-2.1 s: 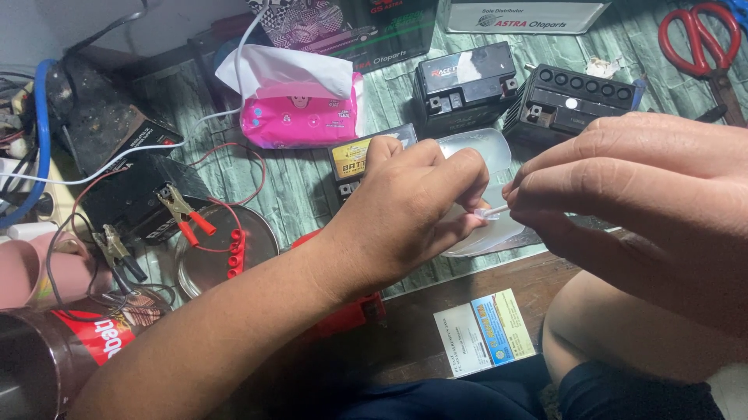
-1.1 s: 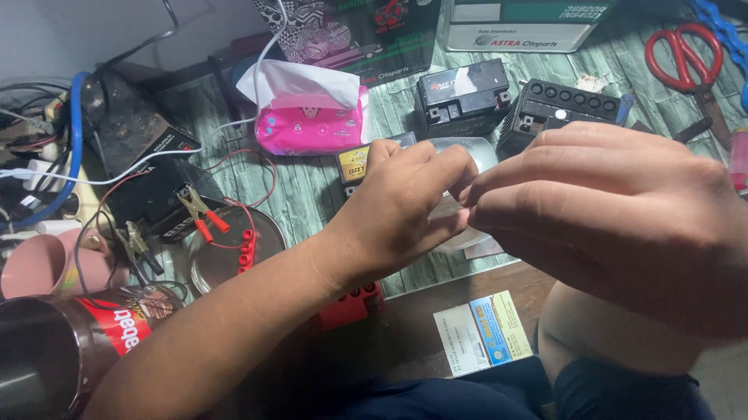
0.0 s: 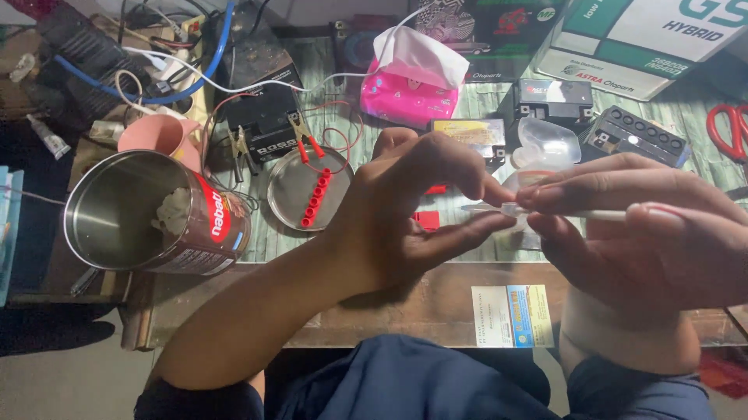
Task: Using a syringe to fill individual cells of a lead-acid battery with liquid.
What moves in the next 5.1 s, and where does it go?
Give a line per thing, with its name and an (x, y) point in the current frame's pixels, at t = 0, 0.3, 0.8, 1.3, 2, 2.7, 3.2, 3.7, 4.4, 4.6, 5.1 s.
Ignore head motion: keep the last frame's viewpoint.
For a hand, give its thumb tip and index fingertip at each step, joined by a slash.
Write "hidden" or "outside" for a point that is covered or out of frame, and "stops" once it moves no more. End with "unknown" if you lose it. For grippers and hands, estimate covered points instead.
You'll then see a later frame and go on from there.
small clear syringe with white plunger: (514, 210) (437, 200) (404, 206) (388, 214) (351, 224) (364, 220) stops
left hand: (509, 226)/(478, 193) (417, 223)/(404, 197) (372, 213)/(385, 205) (374, 217)/(384, 208) (346, 197)/(365, 192) (364, 234)/(373, 217) (362, 232)/(372, 226) (359, 232)/(370, 226) (362, 232)/(372, 227) (362, 232)/(374, 225) (340, 193)/(352, 201)
right hand: (554, 230)/(617, 188) (451, 200)/(499, 160) (412, 205)/(445, 163) (401, 217)/(421, 187) (367, 227)/(374, 203) (362, 218)/(373, 191) (364, 225)/(371, 200) (376, 221)/(378, 187) (374, 222)/(383, 193) (373, 223)/(384, 194) (376, 223)/(390, 195)

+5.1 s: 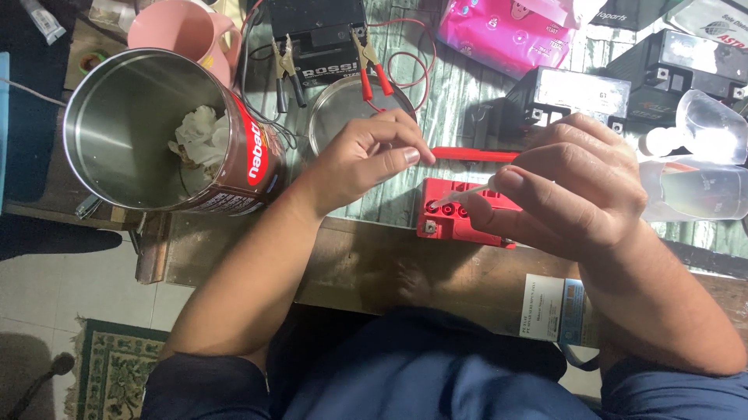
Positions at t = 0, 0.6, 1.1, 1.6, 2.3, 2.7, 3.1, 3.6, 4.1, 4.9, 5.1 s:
left hand: (417, 154)/(429, 166) (420, 172)/(424, 173) (421, 175)/(425, 176) (421, 176)/(425, 177) (422, 179)/(426, 179) (423, 179)/(427, 178) (423, 180)/(427, 179) (423, 181)/(427, 179) (423, 181)/(427, 180) (422, 175)/(429, 180) (421, 175)/(428, 180)
right hand: (463, 203)/(505, 176) (465, 198)/(500, 175) (466, 199)/(497, 178) (465, 197)/(492, 178) (461, 196)/(487, 180) (463, 195)/(485, 180) (466, 195)/(484, 181) (465, 195)/(481, 182) (465, 197)/(481, 181) (464, 195)/(474, 185) (463, 194)/(476, 184)

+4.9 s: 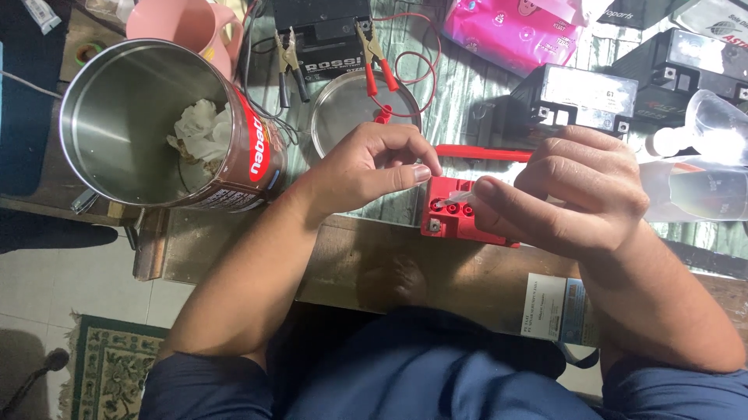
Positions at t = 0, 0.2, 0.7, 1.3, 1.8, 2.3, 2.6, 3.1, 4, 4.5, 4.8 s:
small clear syringe with white plunger: (458, 197) (458, 197) (457, 196) (457, 196) (457, 195) (457, 195) (456, 195) (456, 195) (467, 193) (482, 210) (504, 228)
left hand: (427, 173)/(434, 178) (426, 173)/(434, 177) (426, 172)/(435, 174) (427, 173)/(436, 175) (426, 172)/(436, 174) (426, 172)/(435, 175) (423, 174)/(435, 176) (425, 173)/(435, 178) (449, 202)/(453, 192) (457, 212)/(457, 202) (466, 227)/(460, 209)
right hand: (472, 193)/(483, 184) (470, 192)/(485, 182) (470, 188)/(481, 181) (468, 189)/(482, 183) (468, 188)/(479, 182) (467, 186)/(477, 183) (467, 189)/(477, 186) (473, 196)/(474, 187) (507, 201)/(503, 182) (560, 220)/(528, 194) (583, 249)/(577, 255)

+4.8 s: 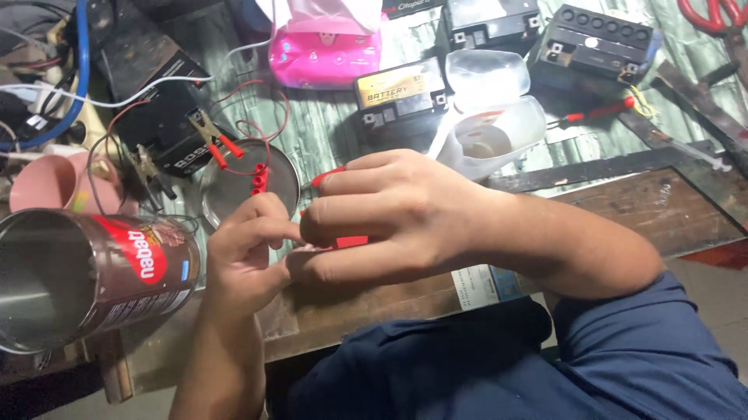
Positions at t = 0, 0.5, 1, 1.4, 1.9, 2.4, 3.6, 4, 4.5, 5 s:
small clear syringe with white plunger: (305, 249) (409, 194) (563, 112) (580, 99) (552, 98) (523, 94) hidden hidden (513, 104) (515, 103)
left hand: (307, 253)/(302, 238) (335, 219)/(334, 202) (534, 118)/(530, 105) (575, 104)/(570, 93) (554, 108)/(559, 93) (525, 106)/(531, 96) (511, 114)/(512, 102) (511, 117)/(511, 102) (519, 106)/(500, 109) (521, 107)/(506, 107)
right hand: (311, 254)/(324, 256) (385, 246)/(365, 231) (595, 132)/(629, 114) (594, 119)/(614, 88) (570, 116)/(576, 100) (535, 89)/(536, 83) (533, 103)/(555, 126) (553, 102)/(565, 124) (533, 105)/(524, 88) (534, 104)/(528, 81)

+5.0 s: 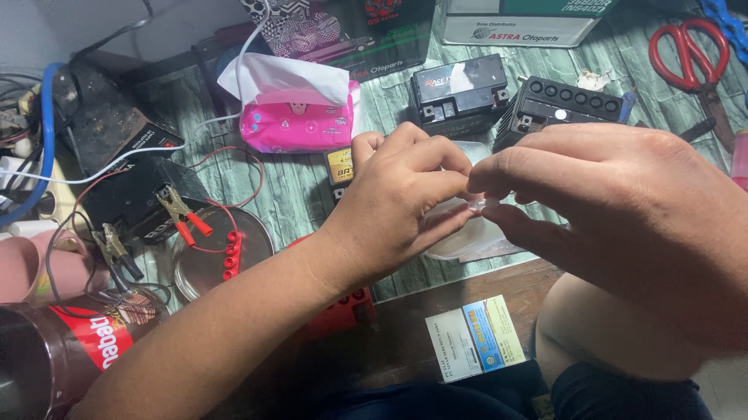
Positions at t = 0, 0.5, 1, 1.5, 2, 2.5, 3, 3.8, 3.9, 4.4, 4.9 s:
small clear syringe with white plunger: (476, 204) (478, 205) (479, 204) (477, 205) (477, 207) (477, 207) (468, 219) (304, 373) (265, 382) (189, 335) (219, 310)
left hand: (483, 205)/(468, 202) (481, 208)/(472, 201) (482, 205)/(474, 200) (479, 209)/(476, 202) (479, 211)/(475, 204) (478, 209)/(474, 203) (477, 216)/(470, 206) (282, 354)/(282, 354) (252, 380)/(258, 354) (198, 352)/(191, 338) (222, 330)/(219, 308)
right hand: (493, 210)/(485, 191) (491, 205)/(486, 193) (494, 205)/(496, 191) (491, 208)/(500, 190) (500, 218)/(508, 197) (508, 226)/(511, 196) (514, 266)/(497, 228) (338, 343)/outside (302, 353)/outside (289, 334)/(261, 301) (314, 290)/(297, 260)

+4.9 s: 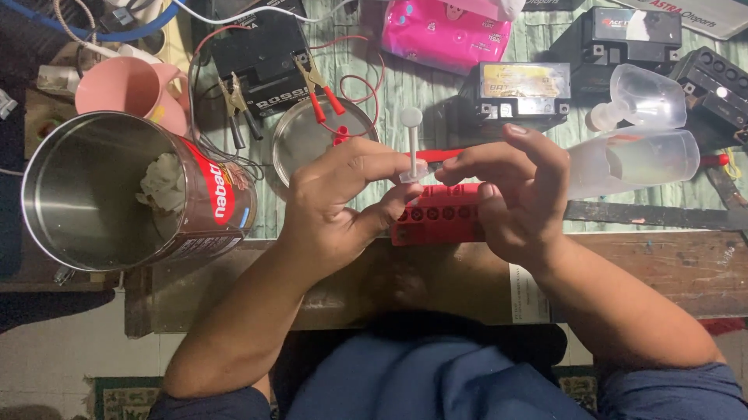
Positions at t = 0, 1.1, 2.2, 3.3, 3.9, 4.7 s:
small clear syringe with white plunger: (414, 170) (433, 186) (444, 200) stops
left hand: (411, 192)/(412, 169) (424, 204)/(429, 180) (434, 209)/(448, 198) (434, 208)/(443, 197) (433, 209)/(445, 198) (402, 199)/(425, 197)
right hand: (492, 182)/(510, 140) (465, 190)/(511, 149) (447, 208)/(508, 178) (449, 202)/(501, 189) (449, 208)/(492, 192) (450, 202)/(494, 186)

